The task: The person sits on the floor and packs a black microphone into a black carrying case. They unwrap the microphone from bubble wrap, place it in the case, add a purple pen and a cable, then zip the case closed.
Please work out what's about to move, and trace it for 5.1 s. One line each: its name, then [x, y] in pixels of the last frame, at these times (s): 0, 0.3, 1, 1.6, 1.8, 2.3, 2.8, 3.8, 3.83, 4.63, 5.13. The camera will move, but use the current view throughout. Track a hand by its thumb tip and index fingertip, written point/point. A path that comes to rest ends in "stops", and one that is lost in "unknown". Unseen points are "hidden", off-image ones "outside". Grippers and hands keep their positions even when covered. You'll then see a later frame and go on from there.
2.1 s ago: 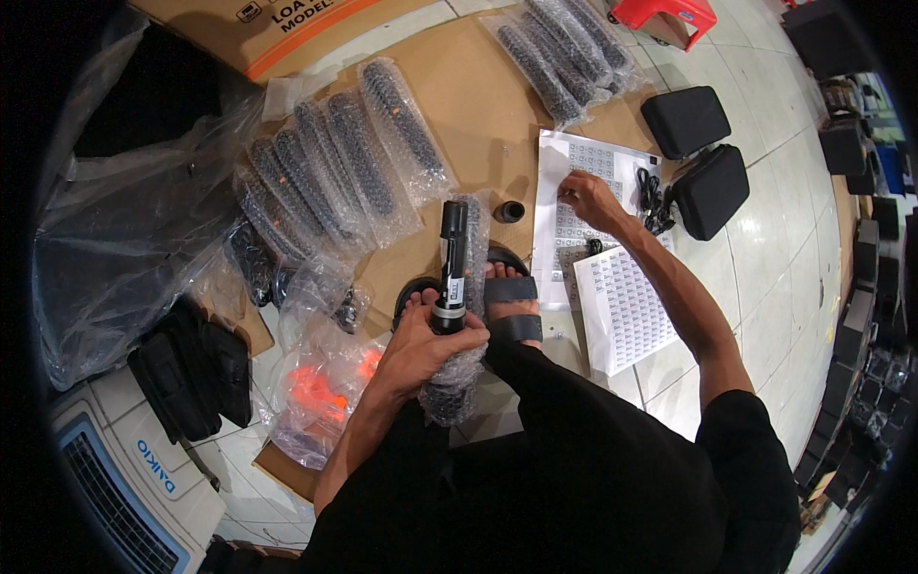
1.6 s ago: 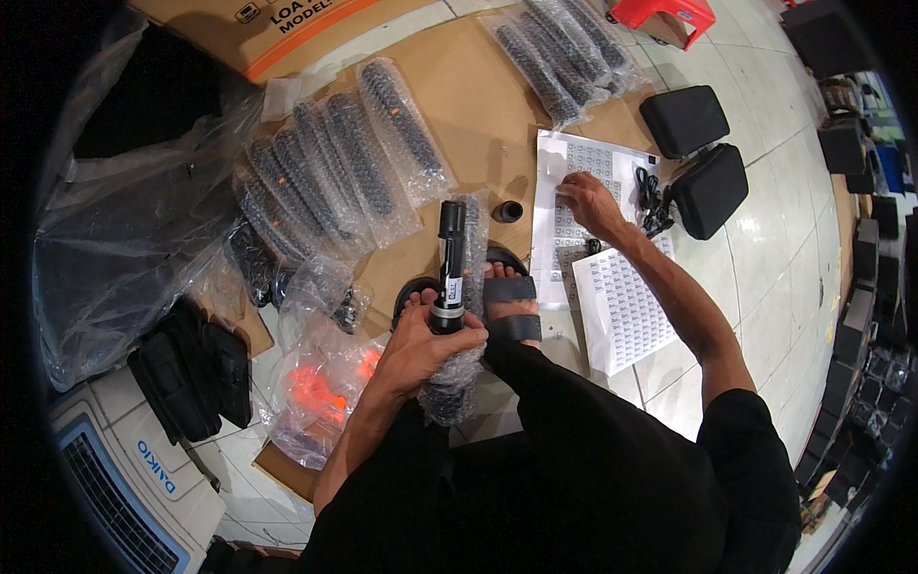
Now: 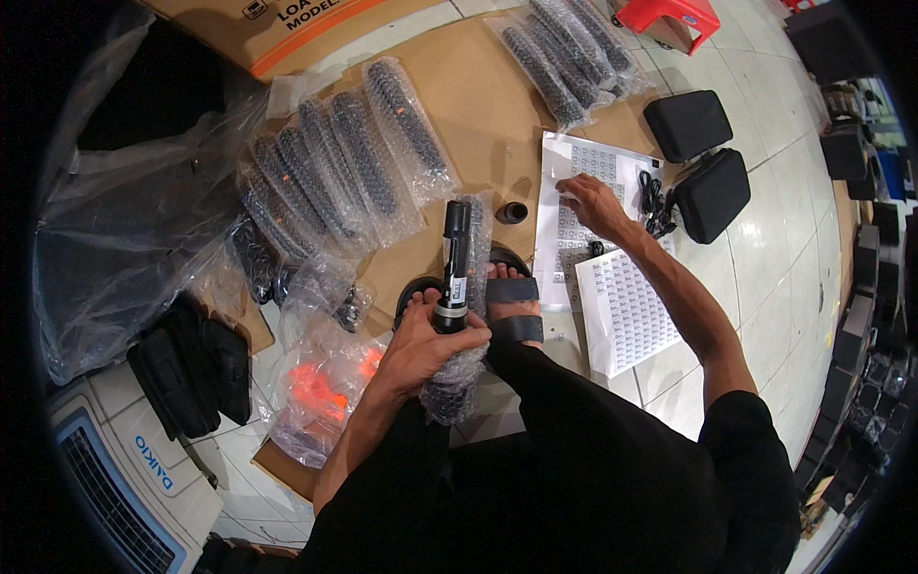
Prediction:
black microphone in bubble wrap: [450, 313] [450, 313] [451, 313] [450, 314] [450, 313] [451, 313] [451, 312] [453, 317] [452, 317] [456, 311] [471, 323]
small silver sticker: hidden hidden hidden hidden hidden hidden hidden hidden hidden [565, 189] [522, 239]
left hand: [483, 335]/[474, 333] [482, 336]/[474, 331] [484, 336]/[477, 332] [484, 336]/[475, 334] [484, 335]/[475, 333] [483, 335]/[475, 332] [483, 335]/[475, 332] [482, 340]/[476, 337] [482, 341]/[475, 338] [484, 334]/[478, 329] [499, 354]/[490, 350]
right hand: [564, 202]/[560, 190] [564, 202]/[558, 188] [567, 202]/[561, 191] [567, 203]/[565, 198] [567, 202]/[565, 198] [565, 201]/[566, 198] [564, 202]/[560, 192] [566, 204]/[567, 200] [566, 204]/[567, 201] [571, 184]/[569, 183] [530, 234]/[515, 207]

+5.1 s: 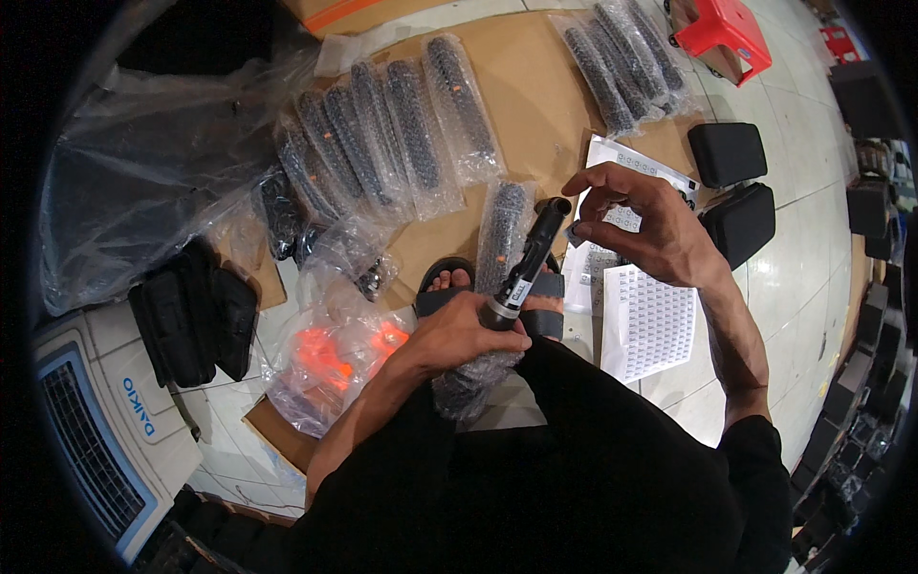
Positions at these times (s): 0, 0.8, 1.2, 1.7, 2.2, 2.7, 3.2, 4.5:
small silver sticker: [574, 232] [562, 241] [560, 240] [559, 239] [557, 237] [558, 236] [549, 236] [542, 242]
left hand: [527, 344]/[515, 339] [522, 355]/[512, 349] [523, 355]/[512, 348] [523, 355]/[511, 349] [521, 356]/[509, 348] [527, 353]/[516, 347] [521, 355]/[515, 348] [523, 364]/[518, 358]
right hand: [583, 228]/[572, 200] [571, 242]/[559, 213] [572, 239]/[559, 214] [568, 238]/[559, 212] [567, 236]/[556, 211] [576, 227]/[572, 194] [566, 248]/[559, 253] [556, 245]/[541, 232]

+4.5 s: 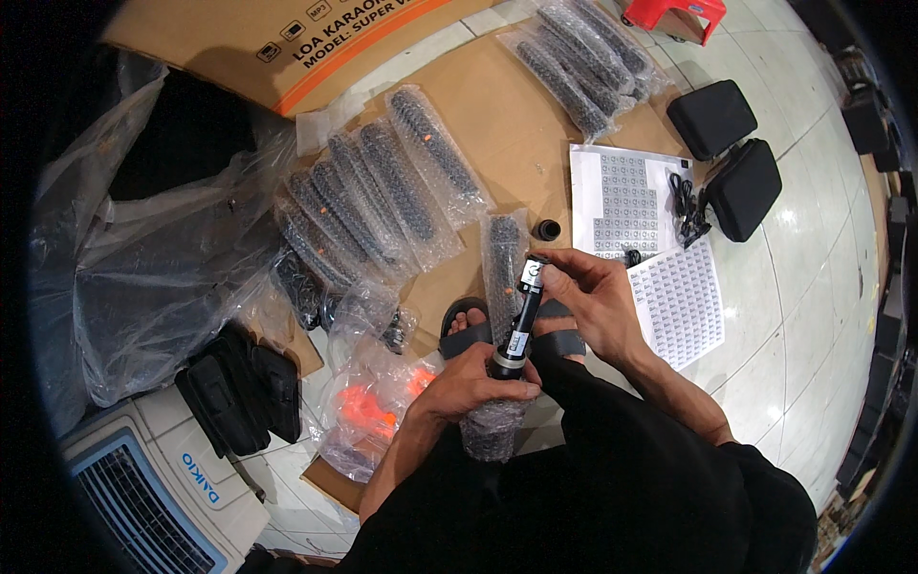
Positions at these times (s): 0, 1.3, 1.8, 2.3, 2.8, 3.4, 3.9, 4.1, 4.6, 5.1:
black microphone in bubble wrap: [509, 359] [514, 351] [508, 353] [456, 319] [430, 325] [507, 343] [511, 348] stops
black cylindrical battery cover: [545, 230] [545, 230] [545, 230] [545, 230] [547, 228] [572, 187] [530, 257] [516, 303] [530, 315] [536, 309]
small silver sticker: [532, 273] [541, 275] [538, 271] [424, 234] [382, 255] [528, 256] hidden hidden hidden hidden
left hand: [537, 391]/[536, 385] [536, 378]/[528, 375] [532, 381]/[526, 377] [488, 329]/[482, 329] [462, 324]/[462, 321] [524, 372]/[516, 368] [529, 382]/[522, 371] [527, 379]/[518, 369] [538, 381]/[525, 370] [536, 380]/[523, 372]
right hand: [543, 274]/[531, 262] [533, 254]/[532, 267] [551, 250]/[530, 265] [591, 266]/[584, 274] [557, 244]/[579, 222] [588, 153]/[559, 143] [540, 220]/[514, 194] [526, 274]/[510, 240] [538, 290]/[517, 243] [525, 287]/[532, 248]

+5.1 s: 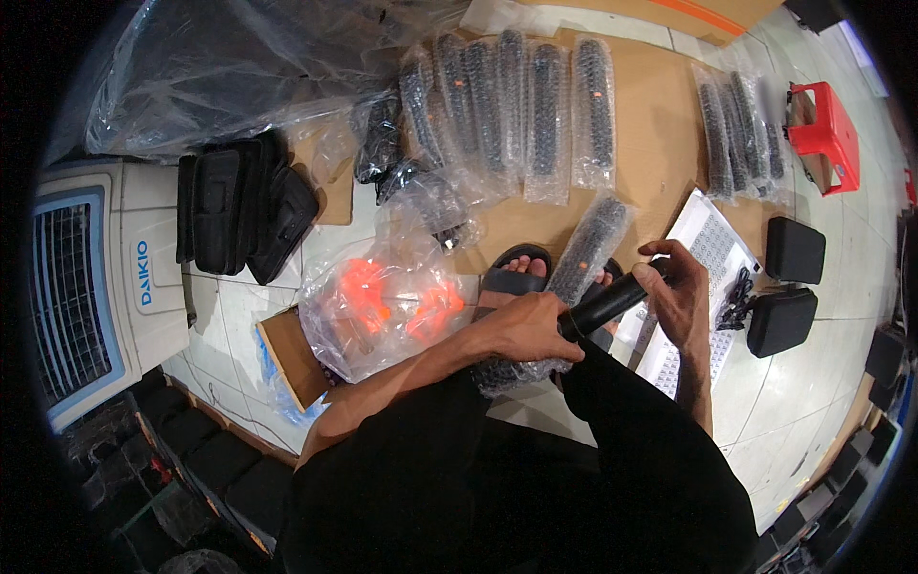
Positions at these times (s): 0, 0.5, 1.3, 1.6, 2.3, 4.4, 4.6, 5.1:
black microphone in bubble wrap: [574, 323] [573, 318] [576, 305] [586, 326] [631, 292] [844, 494] [791, 472] [680, 457]
black cylindrical battery cover: [617, 297] [614, 290] [606, 273] [616, 297] [622, 289] hidden hidden hidden
black zippered carrying case: [224, 205] [224, 205] [224, 205] [224, 205] [224, 205] hidden outside [556, 460]
left hand: [577, 358]/[560, 344] [577, 355]/[560, 342] [586, 339]/[564, 325] [590, 361]/[572, 347] [651, 329]/[656, 253] unknown
right hand: [636, 274]/[645, 246] [638, 271]/[642, 239] [611, 260]/[606, 238] [630, 256]/[614, 247] [612, 319]/[592, 273] unknown

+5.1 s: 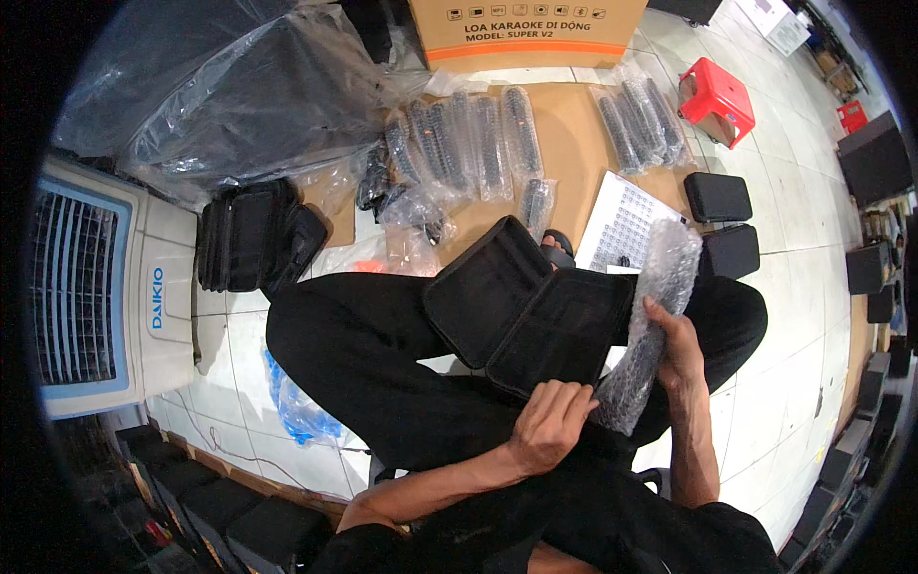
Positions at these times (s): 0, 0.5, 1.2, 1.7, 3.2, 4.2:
black microphone in bubble wrap: [650, 327] [623, 346] [756, 360] [809, 406] [659, 291] [615, 357]
black zippered carrying case: [534, 319] [516, 325] [659, 388] [666, 388] [643, 406] [646, 401]
left hand: [591, 404]/[585, 389] [606, 431]/[606, 408] [619, 400]/[616, 325] [603, 414]/[601, 391] [608, 446]/[599, 431] [606, 431]/[599, 414]
right hand: [649, 300]/[640, 306] [608, 335]/[613, 324] [732, 401]/[742, 356] [817, 395]/[805, 396] [679, 229]/[675, 212] [627, 327]/[654, 281]

